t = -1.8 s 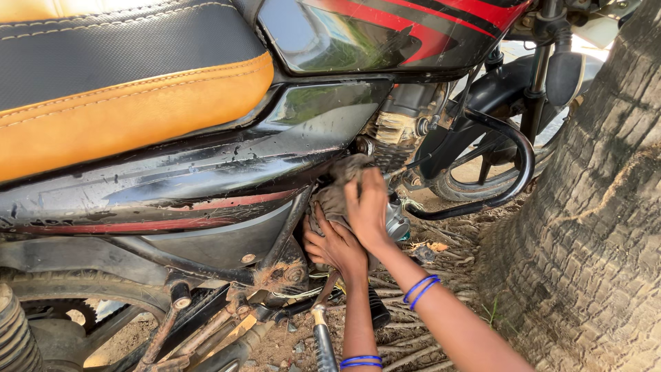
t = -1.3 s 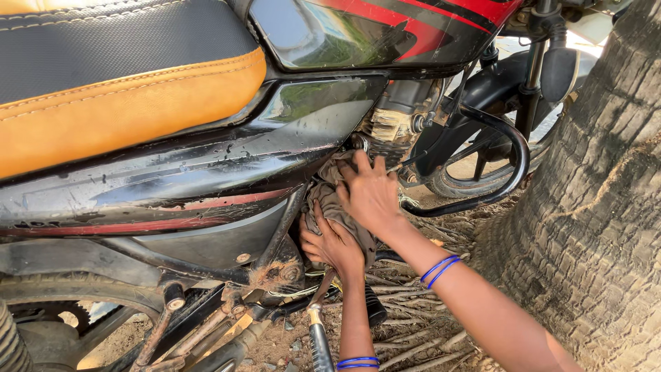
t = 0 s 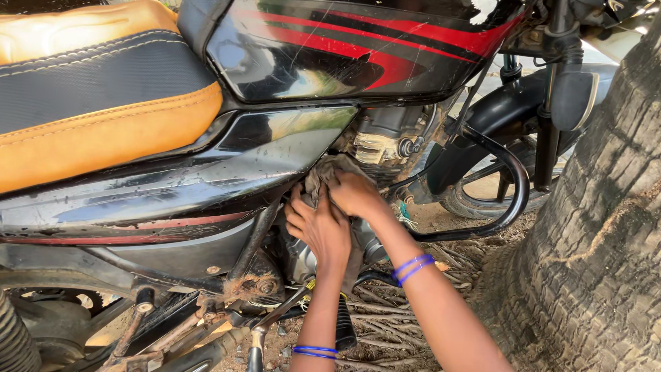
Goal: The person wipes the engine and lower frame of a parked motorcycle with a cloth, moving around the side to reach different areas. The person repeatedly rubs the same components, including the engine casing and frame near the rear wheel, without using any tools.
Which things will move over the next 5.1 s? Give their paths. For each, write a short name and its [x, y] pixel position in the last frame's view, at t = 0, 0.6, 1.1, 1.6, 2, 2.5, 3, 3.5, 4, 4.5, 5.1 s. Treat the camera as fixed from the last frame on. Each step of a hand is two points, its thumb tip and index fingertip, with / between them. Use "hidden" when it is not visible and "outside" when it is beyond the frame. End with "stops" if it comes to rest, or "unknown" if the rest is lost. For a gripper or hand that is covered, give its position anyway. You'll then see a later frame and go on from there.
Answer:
gray-brown cloth: [340, 202] [340, 208] [342, 206] [343, 213] [346, 230] [337, 235] [338, 234] [338, 237] stops
left hand: [332, 206]/[322, 187] [332, 210]/[321, 193] [336, 214]/[322, 203] [332, 214]/[329, 211] [335, 221]/[320, 211] [337, 228]/[313, 206] [336, 226]/[312, 210] [334, 227]/[317, 208] [336, 229]/[309, 206] [337, 227]/[314, 209] [338, 231]/[323, 216]
right hand: [330, 178]/[332, 177] [339, 196]/[337, 192] [334, 197]/[342, 192] [347, 215]/[348, 210] [352, 218]/[353, 204] [341, 214]/[342, 204] [342, 214]/[337, 201] [340, 214]/[340, 201] [329, 212]/[337, 194] [338, 213]/[334, 205] [342, 207]/[351, 202]

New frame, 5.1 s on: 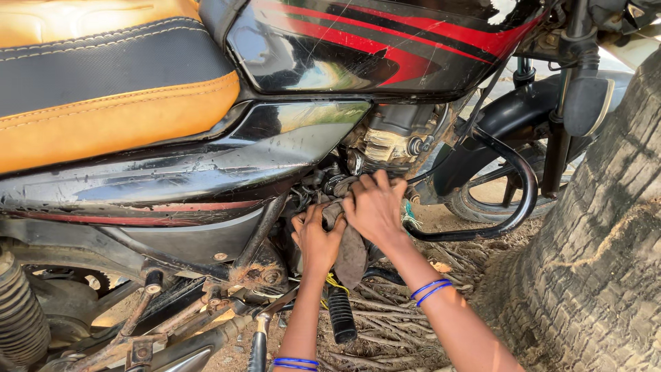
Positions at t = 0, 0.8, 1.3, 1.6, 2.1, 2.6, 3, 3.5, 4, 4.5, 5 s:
left hand: [345, 219]/[331, 205] [346, 217]/[311, 199] [345, 219]/[316, 194] [342, 215]/[318, 181] [339, 214]/[327, 192] [340, 214]/[327, 184] [343, 216]/[325, 190] [346, 215]/[321, 190] [342, 218]/[320, 192] [340, 220]/[313, 204] [317, 183]/[312, 171]
right hand: [350, 196]/[359, 192] [342, 200]/[345, 198] [357, 184]/[349, 161] [353, 192]/[350, 179] [356, 191]/[353, 180] [355, 191]/[353, 181] [355, 192]/[353, 182] [339, 196]/[329, 181] [341, 201]/[331, 179] [336, 204]/[329, 197] [357, 194]/[356, 184]

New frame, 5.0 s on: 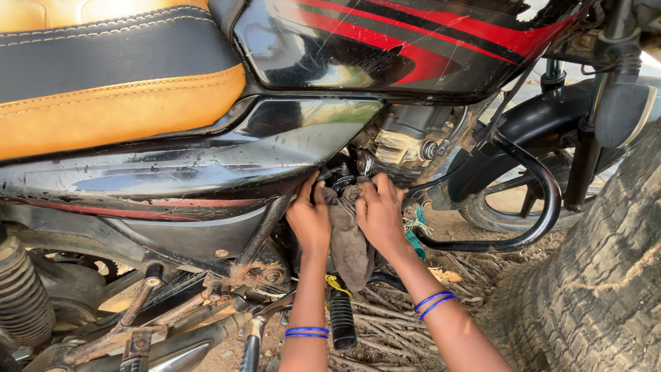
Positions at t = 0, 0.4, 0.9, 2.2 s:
gray-brown cloth: [348, 234] [352, 229] [344, 218] [339, 222]
left hand: [319, 183]/[314, 171] [326, 170]/[324, 163] [322, 201]/[320, 206] [319, 208]/[314, 204]
right hand: [361, 199]/[361, 188] [374, 191]/[367, 180] [350, 184]/[350, 172] [340, 204]/[349, 190]

